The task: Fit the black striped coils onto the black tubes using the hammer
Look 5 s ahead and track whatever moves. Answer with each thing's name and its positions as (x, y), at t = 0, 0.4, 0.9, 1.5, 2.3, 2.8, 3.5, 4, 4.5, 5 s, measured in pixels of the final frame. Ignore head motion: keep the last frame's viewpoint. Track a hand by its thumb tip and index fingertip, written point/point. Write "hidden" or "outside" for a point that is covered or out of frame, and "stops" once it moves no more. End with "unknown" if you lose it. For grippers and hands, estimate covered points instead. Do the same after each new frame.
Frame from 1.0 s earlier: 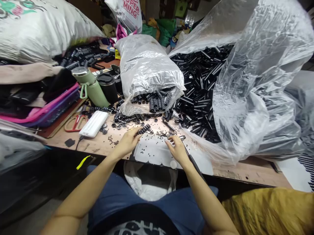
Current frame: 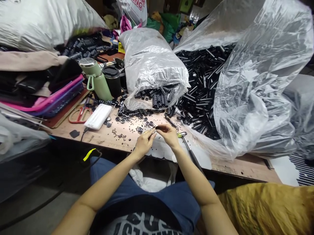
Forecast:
black striped coil: (151, 134) (149, 137) (139, 135) (143, 134) (144, 135) (152, 134) (154, 131) (161, 143) (168, 149) (172, 148)
black tube: hidden hidden hidden hidden hidden hidden (160, 132) (168, 147) (170, 149) (173, 148)
left hand: (155, 134)/(156, 129) (152, 137)/(154, 132) (143, 133)/(145, 131) (147, 134)/(147, 129) (147, 134)/(148, 129) (154, 136)/(155, 129) (162, 132)/(160, 133) (165, 133)/(168, 132) (175, 137)/(175, 138) (172, 150)/(176, 142)
right hand: (156, 130)/(157, 126) (154, 133)/(155, 129) (151, 124)/(150, 120) (148, 132)/(147, 129) (149, 131)/(147, 128) (160, 137)/(156, 131) (168, 133)/(165, 134) (163, 159)/(173, 133) (163, 160)/(173, 135) (169, 154)/(176, 139)

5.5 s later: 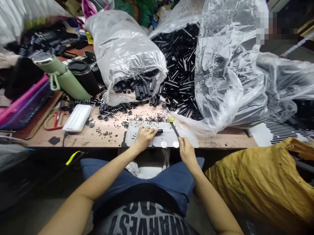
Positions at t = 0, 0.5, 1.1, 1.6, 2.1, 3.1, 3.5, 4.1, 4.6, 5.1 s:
hammer with yellow-green tip and black handle: (179, 137) (159, 146) (179, 136) (178, 133) (180, 139) (180, 139) (180, 139) (177, 136) (152, 146) (179, 133)
black striped coil: hidden hidden hidden hidden (146, 110) (149, 135) (151, 138) (151, 132) hidden hidden
black tube: hidden hidden hidden hidden (155, 118) (153, 135) (153, 136) (154, 132) hidden hidden
left hand: (151, 133)/(157, 130) (160, 144)/(159, 131) (153, 107)/(154, 108) (154, 99)/(154, 92) (152, 113)/(152, 107) (153, 122)/(156, 121) (155, 124)/(158, 127) (149, 134)/(155, 130) (157, 141)/(158, 130) (150, 123)/(149, 122)
right hand: (178, 139)/(177, 141) (160, 146)/(162, 149) (179, 136)/(181, 138) (175, 122)/(176, 121) (163, 114)/(162, 114) (147, 149)/(155, 121) (149, 146)/(155, 123) (176, 136)/(177, 137) (153, 145)/(154, 146) (178, 133)/(181, 137)

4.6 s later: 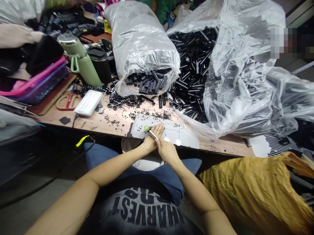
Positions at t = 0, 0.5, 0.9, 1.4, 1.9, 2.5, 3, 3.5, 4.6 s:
hammer with yellow-green tip and black handle: (159, 142) (185, 133) (184, 134) (189, 139) (189, 139) (189, 139) (189, 139) (189, 139) (164, 143)
black tube: hidden hidden hidden (162, 122) (163, 132) (166, 130) (162, 127) (164, 125) hidden
black striped coil: hidden hidden hidden hidden hidden (151, 119) (160, 128) (163, 126) hidden
left hand: (162, 138)/(164, 128) (159, 119)/(157, 119) (151, 100)/(148, 100) (165, 118)/(160, 122) unknown
right hand: (160, 140)/(159, 141) (184, 134)/(185, 138) (179, 131)/(181, 131) (157, 131)/(164, 109) (157, 139)/(167, 124) (158, 140)/(170, 118) (156, 138)/(166, 115) (157, 135)/(166, 119) (163, 141)/(163, 144)

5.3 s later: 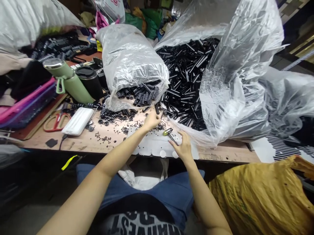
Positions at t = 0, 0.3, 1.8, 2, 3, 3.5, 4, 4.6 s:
hammer with yellow-green tip and black handle: (178, 144) hidden (182, 147) (182, 147) (177, 154) (171, 147) (176, 142) (178, 147)
black tube: (157, 110) (164, 130) (151, 145) (152, 144) (158, 141) (158, 142) hidden hidden
black striped coil: hidden hidden (149, 145) (150, 145) (155, 141) (156, 141) hidden hidden
left hand: (160, 120)/(160, 121) (162, 122)/(162, 122) (154, 133)/(155, 131) (156, 132)/(157, 132) (159, 147)/(160, 138) (159, 147)/(163, 143) (136, 102)/(135, 100) (141, 130)/(141, 123)
right hand: (169, 139)/(176, 131) (157, 139)/(169, 119) (148, 156)/(154, 131) (148, 154)/(155, 130) (176, 155)/(174, 158) (173, 147)/(172, 151) (175, 141)/(178, 142) (156, 116)/(154, 117)

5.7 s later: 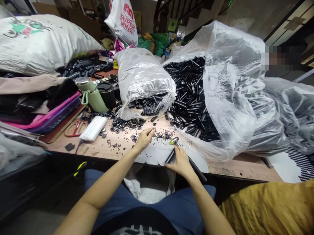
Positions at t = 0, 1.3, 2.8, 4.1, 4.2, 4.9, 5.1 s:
hammer with yellow-green tip and black handle: (190, 161) (190, 161) (183, 158) hidden hidden (187, 163) (187, 163)
black striped coil: (149, 133) (165, 148) (165, 158) hidden hidden hidden hidden
black tube: (170, 156) (166, 147) (168, 158) hidden hidden hidden hidden
black striped coil: hidden hidden hidden (155, 130) (154, 131) (153, 147) (153, 150)
black tube: hidden hidden hidden (161, 131) (159, 132) (166, 152) (160, 153)
left hand: (154, 130)/(156, 128) (162, 152)/(165, 142) (163, 161)/(168, 159) (163, 131)/(160, 133) (162, 133)/(159, 136) (157, 138)/(160, 136) (158, 139)/(160, 135)
right hand: (167, 164)/(173, 146) (162, 151)/(165, 140) (183, 159)/(185, 162) (162, 137)/(162, 135) (164, 136)/(163, 134) (161, 163)/(171, 137) (156, 166)/(164, 138)

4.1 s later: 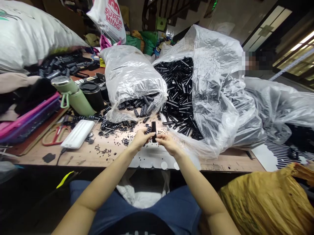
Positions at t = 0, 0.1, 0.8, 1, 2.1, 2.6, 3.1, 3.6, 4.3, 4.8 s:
hammer with yellow-green tip and black handle: hidden hidden (181, 164) (181, 164) (181, 164) (179, 159) (178, 172) (177, 161) (176, 150) (171, 154)
black striped coil: (148, 131) (146, 132) (146, 150) (146, 153) (157, 148) (157, 152) (154, 151) (159, 160) hidden hidden
black tube: (154, 132) (152, 133) (159, 153) (153, 155) (158, 149) (160, 152) (157, 151) (161, 160) hidden hidden
left hand: (155, 132)/(152, 134) (155, 134)/(151, 137) (150, 140)/(153, 137) (151, 140)/(153, 136) (158, 155)/(160, 145) (154, 154)/(161, 149) (165, 168)/(162, 150) (156, 162)/(161, 160) (139, 115)/(138, 110) (132, 152)/(134, 156)
right hand: (155, 139)/(155, 136) (157, 137)/(156, 135) (155, 165)/(164, 138) (150, 169)/(157, 139) (158, 155)/(159, 142) (179, 157)/(181, 159) (176, 169)/(172, 171) (178, 159)/(180, 164) (176, 153)/(179, 154) (149, 134)/(150, 133)

